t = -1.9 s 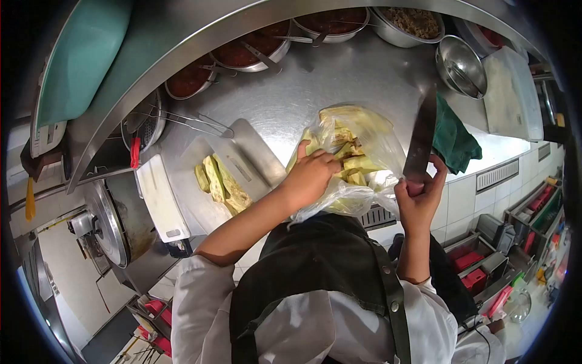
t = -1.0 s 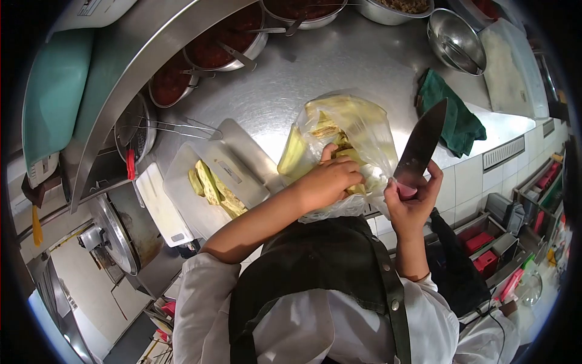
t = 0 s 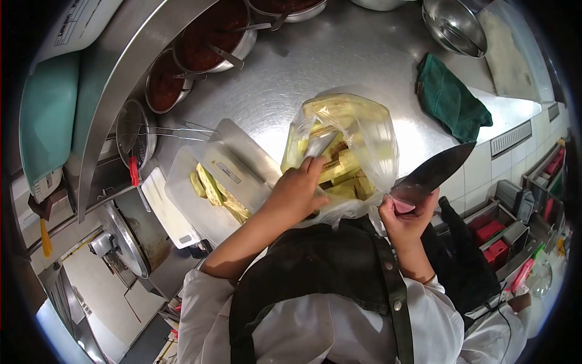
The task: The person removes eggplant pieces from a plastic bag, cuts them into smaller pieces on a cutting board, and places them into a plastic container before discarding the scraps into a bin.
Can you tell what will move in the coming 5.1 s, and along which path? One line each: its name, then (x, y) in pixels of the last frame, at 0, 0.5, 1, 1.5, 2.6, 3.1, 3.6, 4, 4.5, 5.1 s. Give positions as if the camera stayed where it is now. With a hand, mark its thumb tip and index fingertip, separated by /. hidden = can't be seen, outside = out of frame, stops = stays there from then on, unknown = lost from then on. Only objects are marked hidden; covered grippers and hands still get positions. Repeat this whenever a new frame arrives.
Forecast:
kitchen knife with pink handle: (426, 180) (414, 179) (433, 165) (428, 137) (405, 129) (412, 165) (283, 178) (180, 244) (174, 244) (173, 241)
clear plastic bag of eggplants: (342, 157) (339, 154) (340, 149) (337, 151) (311, 158) stops
peeled eggplant with brown notch: hidden hidden hidden (316, 135) (321, 163) (135, 242) (143, 273) (158, 252) (159, 236) (169, 230)
left hand: (324, 198)/(324, 164) (301, 212)/(307, 204) (350, 164)/(357, 149) (343, 177)/(341, 149) (320, 181)/(316, 156) (116, 258)/(101, 228) (134, 287)/(129, 274) (158, 261)/(154, 257) (165, 249)/(150, 249) (171, 242)/(164, 238)
right hand: (386, 197)/(415, 178) (376, 198)/(405, 181) (385, 183)/(418, 165) (386, 171)/(429, 140) (387, 163)/(412, 149) (367, 188)/(420, 155) (274, 213)/(292, 158) (189, 257)/(176, 233) (181, 252)/(181, 247) (181, 253)/(182, 244)

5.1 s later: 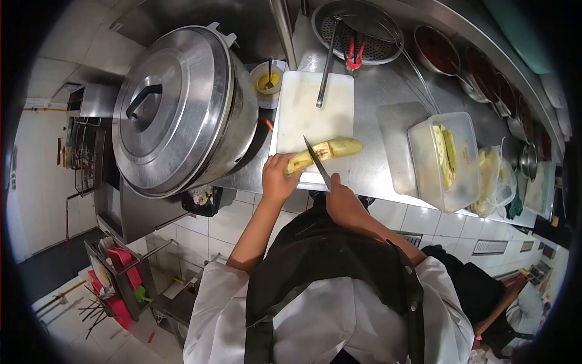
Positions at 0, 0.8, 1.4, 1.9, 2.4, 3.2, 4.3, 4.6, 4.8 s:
kitchen knife with pink handle: (322, 170) (311, 155) (339, 164) (314, 165) (308, 158) (458, 192) (341, 148) (309, 160) (310, 160)
peeled eggplant with brown notch: (323, 152) (323, 147) (338, 135) stops
peeled eggplant slice: hidden hidden (295, 166) (298, 157) (290, 159) (334, 118) (284, 155) (286, 151) (284, 150)
left hand: (301, 170)/(294, 155) (300, 164)/(293, 148) (276, 157)/(295, 152) (287, 145)/(303, 153) (296, 158)/(288, 150) (333, 132)/(335, 120) (298, 161)/(279, 145) (296, 157)/(283, 143) (291, 155)/(278, 146)
right hand: (335, 194)/(336, 183) (321, 177)/(320, 175) (341, 191)/(348, 188) (329, 185)/(337, 183) (325, 178)/(328, 174) (457, 194)/(450, 198) (356, 164)/(357, 160) (326, 180)/(331, 177) (328, 179)/(333, 176)

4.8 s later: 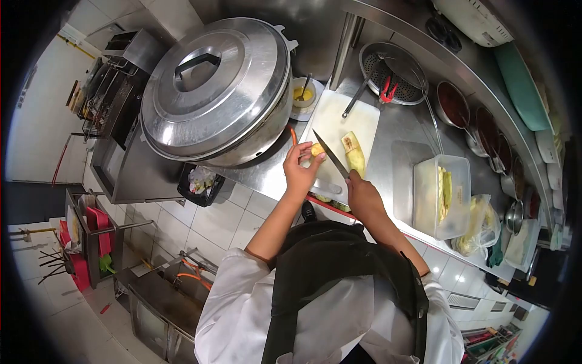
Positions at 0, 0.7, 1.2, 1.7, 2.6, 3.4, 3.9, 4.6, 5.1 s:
kitchen knife with pink handle: (337, 164) (334, 163) (331, 159) (330, 154) (325, 162) (370, 190) (375, 189) (365, 187) (370, 196)
peeled eggplant slice: (317, 149) (319, 151) (317, 151) (320, 151) (315, 155) (329, 165) (329, 161) (333, 155) (328, 148)
left hand: (322, 155)/(313, 145) (319, 156)/(311, 151) (317, 155)/(310, 151) (322, 156)/(313, 152) (317, 159)/(305, 148) (322, 153)/(337, 154) (327, 152)/(333, 145) (329, 144)/(337, 142) (320, 137)/(330, 137)
right hand: (349, 182)/(353, 181) (350, 180)/(351, 176) (350, 174)/(347, 170) (348, 175)/(349, 174) (333, 176)/(332, 174) (385, 210)/(387, 209) (397, 218)/(394, 208) (390, 217)/(385, 204) (388, 221)/(385, 208)

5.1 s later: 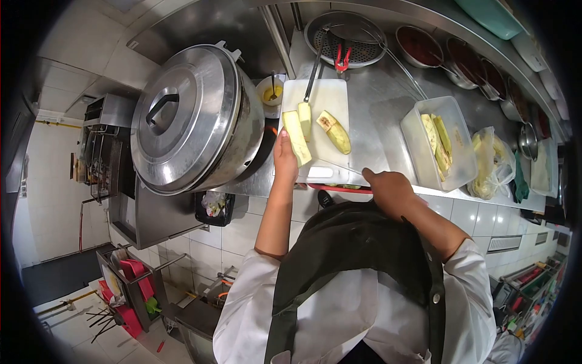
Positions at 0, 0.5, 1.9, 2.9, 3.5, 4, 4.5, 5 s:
kitchen knife with pink handle: (350, 170) (348, 154) (357, 158) (497, 162) (465, 157) (403, 159) (411, 155) (403, 154)
peeled eggplant slice: (296, 137) (296, 134) (296, 119) (442, 144) stops
peeled eggplant slice: (305, 119) (305, 119) (305, 119) (302, 122) (294, 147) (347, 153) (347, 145) (348, 136)
left hand: (281, 131)/(294, 126) (280, 129)/(289, 119) (289, 116)/(295, 102) (301, 137)/(288, 132) (302, 134)/(301, 131) (337, 137)/(348, 133) (339, 130)/(342, 124) (337, 121)/(342, 114)
right hand: (378, 190)/(370, 178) (366, 171)/(369, 172) (367, 174)/(371, 182) (496, 178)/(489, 179) (469, 177)/(463, 168) (425, 174)/(422, 167) stops

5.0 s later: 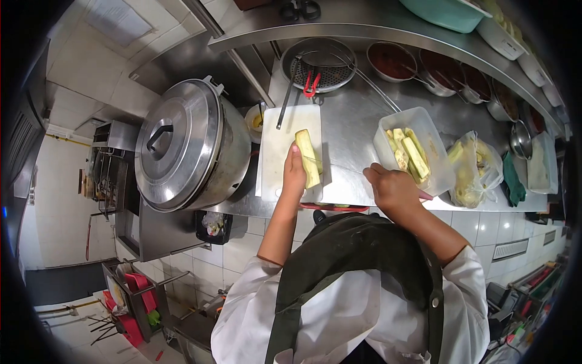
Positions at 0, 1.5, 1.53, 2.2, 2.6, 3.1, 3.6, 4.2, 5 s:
kitchen knife with pink handle: (352, 171) (351, 167) (350, 167) (340, 176) (346, 186) (432, 182) (502, 197) (475, 165) (338, 167)
peeled eggplant with brown notch: (310, 153) (310, 153) (310, 153) (310, 153) (310, 153) (310, 153) (310, 153) (305, 152) (287, 163)
peeled eggplant slice: (307, 158) (301, 153) (301, 153) (293, 148) (292, 142) (350, 130) (432, 165) stops
left hand: (293, 146)/(303, 139) (288, 146)/(295, 127) (289, 146)/(296, 128) (279, 143)/(285, 124) (278, 138)/(283, 117) (342, 116)/(354, 101) (320, 133)/(309, 125) (316, 165)/(298, 162) (287, 176)/(283, 161)
right hand: (380, 185)/(376, 180) (375, 174)/(376, 179) (373, 173)/(375, 179) (361, 179)/(362, 183) (367, 189)/(369, 195) (444, 188)/(441, 190) (502, 218)/(502, 215) (480, 186)/(475, 187) (344, 192)/(346, 182)

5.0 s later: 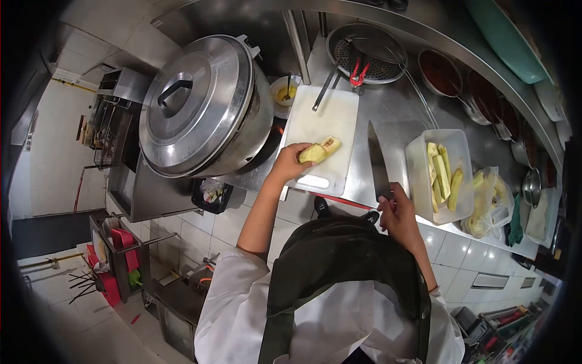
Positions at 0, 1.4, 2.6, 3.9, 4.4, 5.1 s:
kitchen knife with pink handle: (380, 173) (349, 174) (327, 160) (319, 160) (305, 146) (297, 144)
peeled eggplant with brown notch: (319, 151) (327, 147) (319, 146) (322, 158) (309, 143) (294, 135)
left hand: (315, 165)/(312, 146) (325, 161)/(317, 141) (314, 157)/(306, 149) (309, 157)/(306, 153) (308, 157)/(295, 142) (297, 150)/(287, 141)
right hand: (380, 201)/(384, 191) (361, 197)/(366, 195) (344, 181)/(343, 174) (334, 181)/(336, 174) (322, 161)/(322, 158) (310, 159)/(310, 157)

